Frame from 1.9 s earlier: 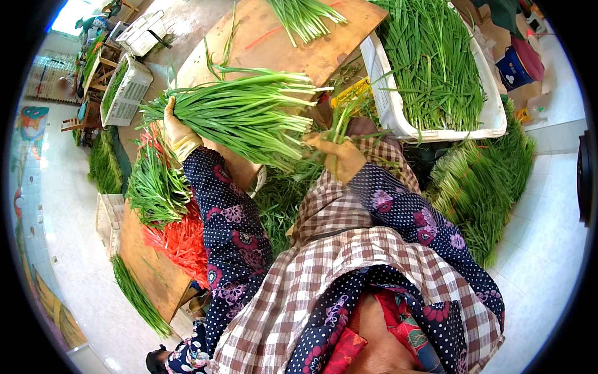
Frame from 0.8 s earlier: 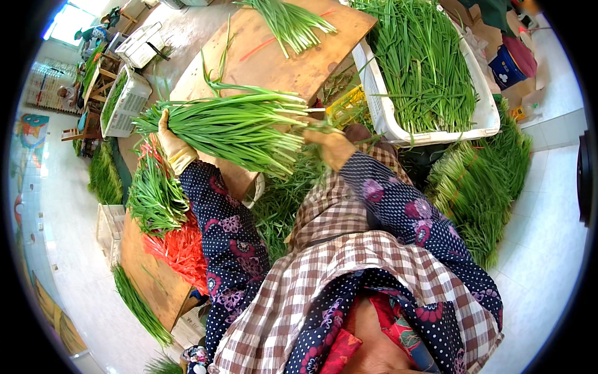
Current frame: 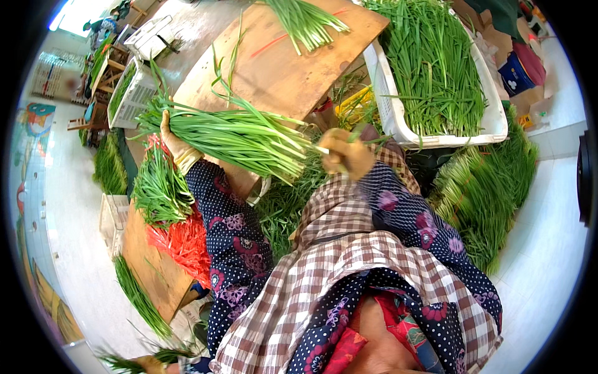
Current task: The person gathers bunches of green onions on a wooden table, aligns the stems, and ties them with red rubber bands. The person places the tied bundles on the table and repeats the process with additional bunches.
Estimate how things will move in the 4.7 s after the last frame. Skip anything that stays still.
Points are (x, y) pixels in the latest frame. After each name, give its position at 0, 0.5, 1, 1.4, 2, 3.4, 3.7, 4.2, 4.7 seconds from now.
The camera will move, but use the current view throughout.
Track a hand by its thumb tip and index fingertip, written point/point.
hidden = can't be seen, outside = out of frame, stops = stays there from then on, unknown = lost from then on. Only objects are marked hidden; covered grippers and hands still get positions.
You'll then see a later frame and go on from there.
large bunch of green onions: (229, 136) (223, 139) (224, 140) (223, 136) (227, 138) (219, 148) (221, 156) (215, 172) (225, 179)
left hand: (167, 112)/(172, 101) (164, 107)/(171, 101) (163, 105)/(171, 101) (165, 103)/(171, 101) (162, 110)/(171, 108) (152, 128)/(154, 101) (147, 133)/(148, 106) (142, 144)/(138, 119) (138, 167)/(130, 148)
right hand: (331, 137)/(323, 144) (286, 145)/(283, 137) (288, 169)/(288, 162) (291, 158)/(291, 151) (355, 156)/(351, 159) (297, 172)/(295, 165) (336, 180)/(340, 179) (305, 166)/(297, 135) (330, 201)/(332, 198)

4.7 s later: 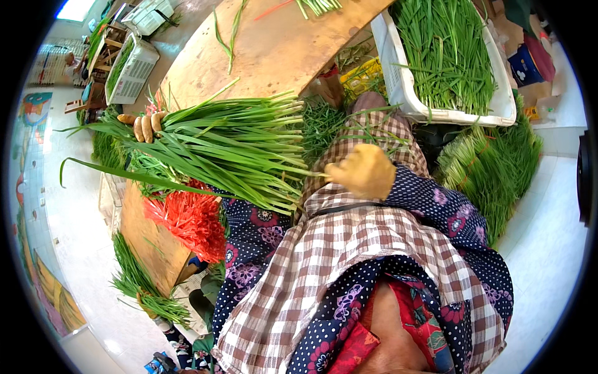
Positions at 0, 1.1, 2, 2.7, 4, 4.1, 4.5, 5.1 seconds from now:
large bunch of green onions: (222, 145) (225, 148) (232, 143) (230, 145) (229, 138) (228, 139) (227, 131) (230, 133)
left hand: (129, 136)/(120, 116) (144, 142)/(140, 137) (154, 147)/(140, 121) (156, 149)/(140, 126) (151, 146)/(137, 123) (151, 147)/(137, 124) (144, 146)/(131, 123) (137, 143)/(126, 119)
right hand: (338, 171)/(340, 168) (303, 137)/(310, 136) (364, 95)/(362, 84) (282, 155)/(282, 146) (321, 177)/(317, 175) (340, 172)/(338, 171) (310, 193)/(311, 185) (416, 117)/(408, 127)

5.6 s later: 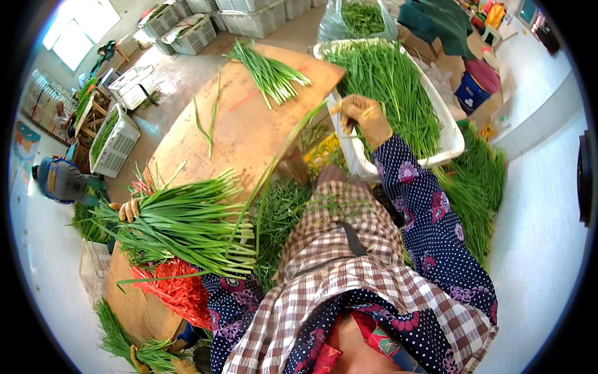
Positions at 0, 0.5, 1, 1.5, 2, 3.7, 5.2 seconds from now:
large bunch of green onions: (185, 220) (193, 230) (203, 252) (201, 284) (206, 258) (243, 172) (235, 153)
single green onion stalk: (283, 151) (244, 106) (185, 125) (168, 186) hidden hidden hidden
left hand: (120, 224)/(111, 199) (126, 233)/(114, 206) (132, 256)/(119, 242) (140, 307)/(117, 293) (128, 261)/(122, 260) (193, 153)/(189, 148) (231, 221)/(227, 214)
right hand: (343, 102)/(336, 112) (288, 127)/(289, 132) (179, 111)/(177, 117) (176, 216)/(181, 212) (193, 203)/(186, 197) (270, 226)/(264, 228) (239, 217)/(242, 210)

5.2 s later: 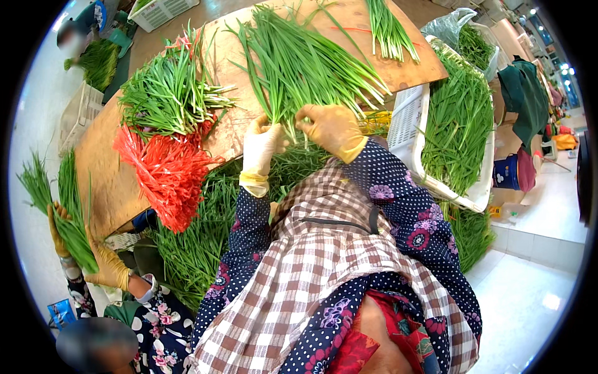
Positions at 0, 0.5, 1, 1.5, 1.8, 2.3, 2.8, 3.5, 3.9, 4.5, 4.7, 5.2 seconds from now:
small handful of green onions: (273, 98) (270, 102) (255, 99) (255, 100) (253, 103) (253, 101) (257, 96) (278, 94) (278, 94) (271, 95) stops
left hand: (278, 124)/(272, 116) (275, 124)/(282, 130) (258, 132)/(272, 136) (260, 125)/(271, 136) (255, 123)/(264, 132) (266, 124)/(273, 136) (270, 118)/(276, 126) (289, 110)/(291, 126) (291, 111)/(295, 127) (289, 114)/(290, 124) (284, 111)/(289, 124) (292, 113)/(298, 123)
right hand: (300, 122)/(304, 118) (281, 129)/(291, 137) (276, 127)/(280, 121) (267, 139)/(273, 140) (291, 174)/(296, 174) (277, 170)/(289, 162) (313, 136)/(319, 143) (295, 121)/(301, 127) (308, 121)/(308, 128) (347, 154)/(349, 157) (346, 177)/(352, 176) (308, 154)/(316, 153)

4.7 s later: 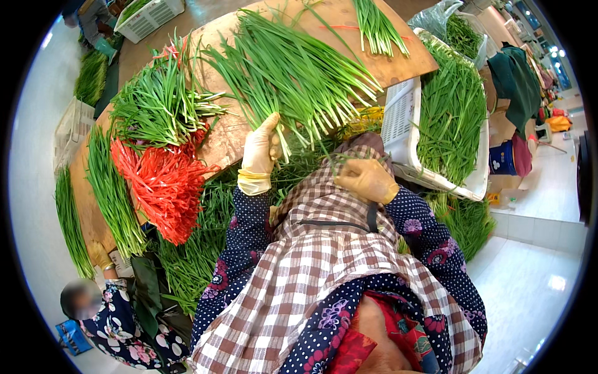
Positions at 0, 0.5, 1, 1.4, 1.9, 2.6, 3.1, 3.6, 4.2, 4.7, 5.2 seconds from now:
small handful of green onions: (255, 98) (255, 99) (255, 100) (259, 100) (248, 101) (255, 101) (260, 109) (261, 106) (253, 106) (257, 98) (258, 96)
left hand: (273, 114)/(278, 126) (280, 115)/(287, 125) (274, 118)/(289, 120) (279, 117)/(298, 120) (269, 116)/(283, 121) (272, 122)/(291, 119) (272, 124)/(281, 120) (281, 124)/(284, 119) (265, 119)/(279, 112) (268, 114)/(283, 107) (270, 113)/(283, 106)
right hand: (338, 177)/(344, 176) (298, 156)/(307, 154) (297, 150)/(296, 156) (290, 140)/(290, 151) (325, 142)/(325, 147) (293, 145)/(294, 147) (298, 151)/(303, 146) (296, 142)/(302, 152) (331, 177)/(337, 166) (293, 151)/(297, 159) (295, 160)/(295, 153)

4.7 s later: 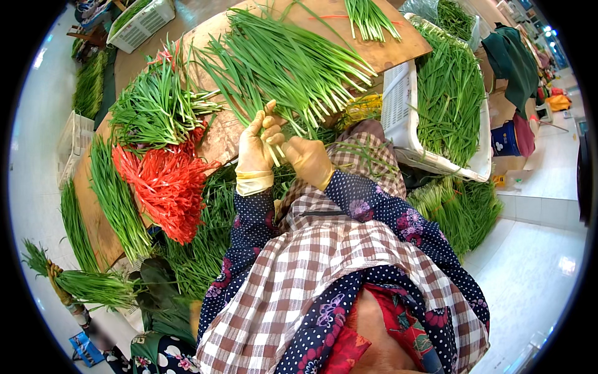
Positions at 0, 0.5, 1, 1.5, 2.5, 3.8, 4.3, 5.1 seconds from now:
small handful of green onions: (243, 95) (244, 94) (241, 92) (245, 90) (229, 78) (267, 103) (259, 104) (256, 108)
left hand: (256, 111)/(271, 103) (257, 109)/(271, 102) (252, 110)/(269, 100) (254, 110)/(269, 100) (234, 102)/(254, 89) (283, 122)/(293, 127) (275, 130)/(282, 133) (276, 130)/(283, 135)
right hand: (284, 146)/(289, 154) (286, 156)/(286, 148) (309, 158)/(308, 159) (289, 153)/(292, 152) (318, 162)/(319, 162) (305, 136)/(302, 145) (290, 155)/(301, 154) (354, 152)/(356, 157)

